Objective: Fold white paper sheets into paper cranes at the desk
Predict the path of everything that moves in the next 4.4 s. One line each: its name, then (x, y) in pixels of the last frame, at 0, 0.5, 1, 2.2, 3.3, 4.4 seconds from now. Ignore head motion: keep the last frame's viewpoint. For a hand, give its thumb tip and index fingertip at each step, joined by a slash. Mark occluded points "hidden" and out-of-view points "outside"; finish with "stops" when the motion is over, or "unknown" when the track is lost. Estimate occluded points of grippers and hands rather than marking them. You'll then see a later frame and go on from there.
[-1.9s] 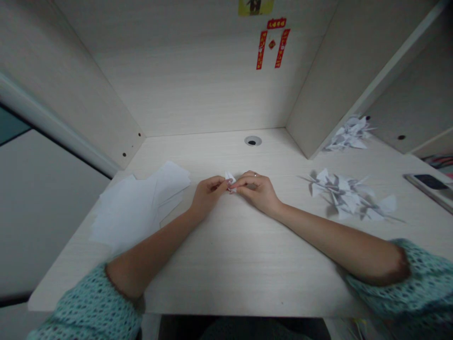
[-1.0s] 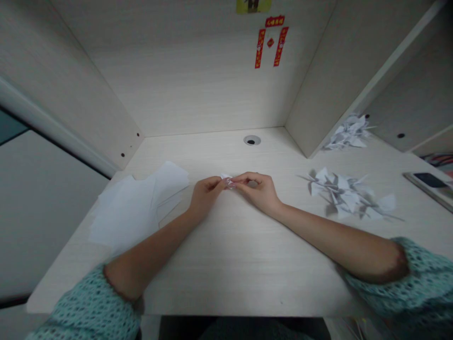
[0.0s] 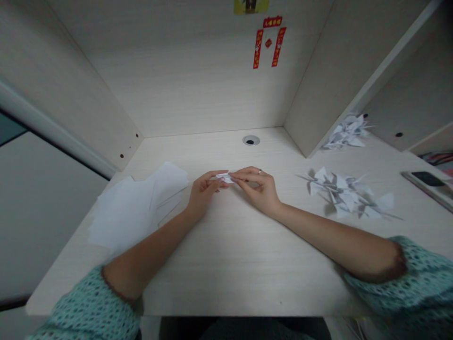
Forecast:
left hand: (224, 179)/(227, 173) (222, 178)/(228, 173) (217, 174)/(226, 171) (231, 185)/(230, 182) (229, 184)/(228, 182) (228, 182)/(227, 181)
right hand: (236, 180)/(230, 178) (230, 186)/(230, 178) (230, 183)/(231, 178) (233, 181)/(231, 181) (229, 187)/(230, 186) (231, 182)/(232, 182)

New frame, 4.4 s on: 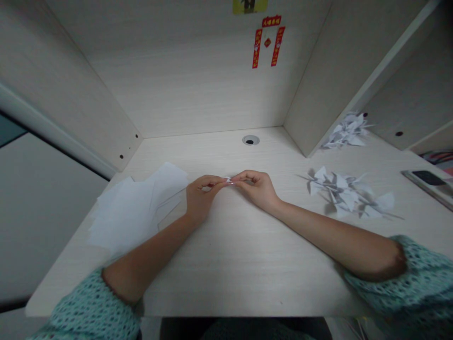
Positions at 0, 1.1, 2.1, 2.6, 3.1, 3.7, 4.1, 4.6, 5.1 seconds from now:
left hand: (227, 182)/(227, 181) (227, 181)/(222, 174) (233, 186)/(231, 185) (235, 191)/(232, 190) (234, 189)/(229, 192) (233, 188)/(229, 190) (231, 184)/(227, 187) (229, 181)/(226, 186) (231, 186)/(229, 187)
right hand: (231, 182)/(232, 182) (232, 181)/(232, 179) (238, 176)/(234, 169) (234, 178)/(233, 178) (235, 175)/(235, 178) (233, 179)/(233, 178) (237, 175)/(235, 178) (237, 175)/(236, 178) (233, 178)/(233, 178)

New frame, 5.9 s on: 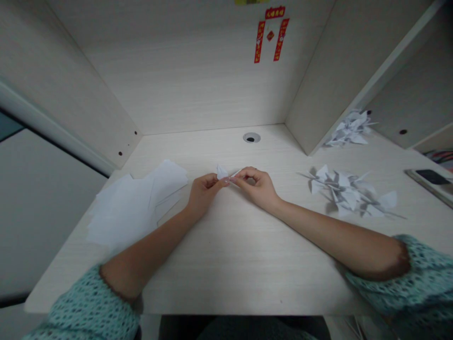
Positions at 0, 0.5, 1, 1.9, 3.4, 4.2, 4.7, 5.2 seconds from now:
right hand: (231, 179)/(233, 182) (232, 178)/(231, 180) (237, 174)/(233, 173) (237, 174)/(236, 170) (236, 174)/(237, 173) (235, 171)/(235, 173) stops

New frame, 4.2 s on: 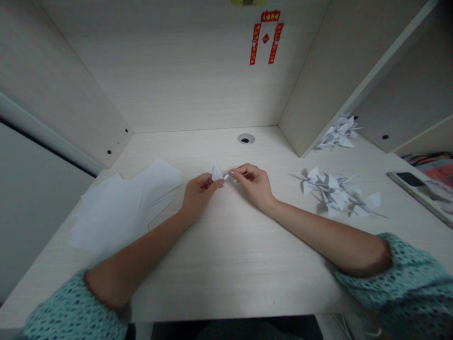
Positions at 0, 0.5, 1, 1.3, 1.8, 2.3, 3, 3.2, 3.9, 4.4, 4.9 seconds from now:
right hand: (230, 172)/(230, 175) (231, 173)/(231, 176) (232, 171)/(231, 175) (232, 170)/(231, 176) (233, 171)/(232, 180) (231, 176)/(234, 186) (231, 174)/(231, 175) stops

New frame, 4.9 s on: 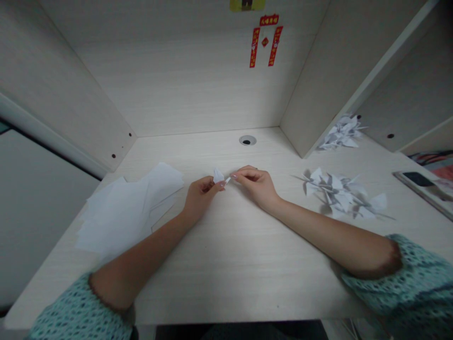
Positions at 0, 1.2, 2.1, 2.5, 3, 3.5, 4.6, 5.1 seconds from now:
right hand: (232, 177)/(232, 178) (232, 177)/(233, 183) (233, 178)/(234, 184) (231, 178)/(230, 187) (233, 177)/(231, 176) stops

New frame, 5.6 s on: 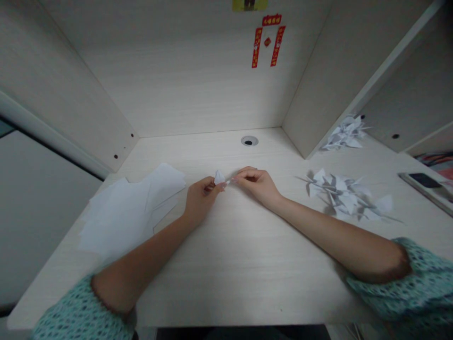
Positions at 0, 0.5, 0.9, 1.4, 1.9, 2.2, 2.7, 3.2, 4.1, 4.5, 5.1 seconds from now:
left hand: (225, 184)/(221, 192) (225, 184)/(222, 191) (225, 184)/(221, 192) (228, 186)/(223, 193) (224, 182)/(221, 191) (224, 183)/(221, 191) (224, 183)/(221, 190) (224, 183)/(222, 191) (229, 186)/(224, 193) (226, 183)/(224, 192) (221, 180)/(223, 177)
right hand: (232, 180)/(233, 181) (233, 179)/(233, 179) (233, 180)/(233, 180) (234, 178)/(235, 182) (234, 175)/(233, 179) (234, 177)/(233, 180) (233, 178)/(233, 181) (233, 178)/(234, 183) (234, 178)/(233, 183) (241, 169)/(233, 169) (227, 187)/(229, 189)

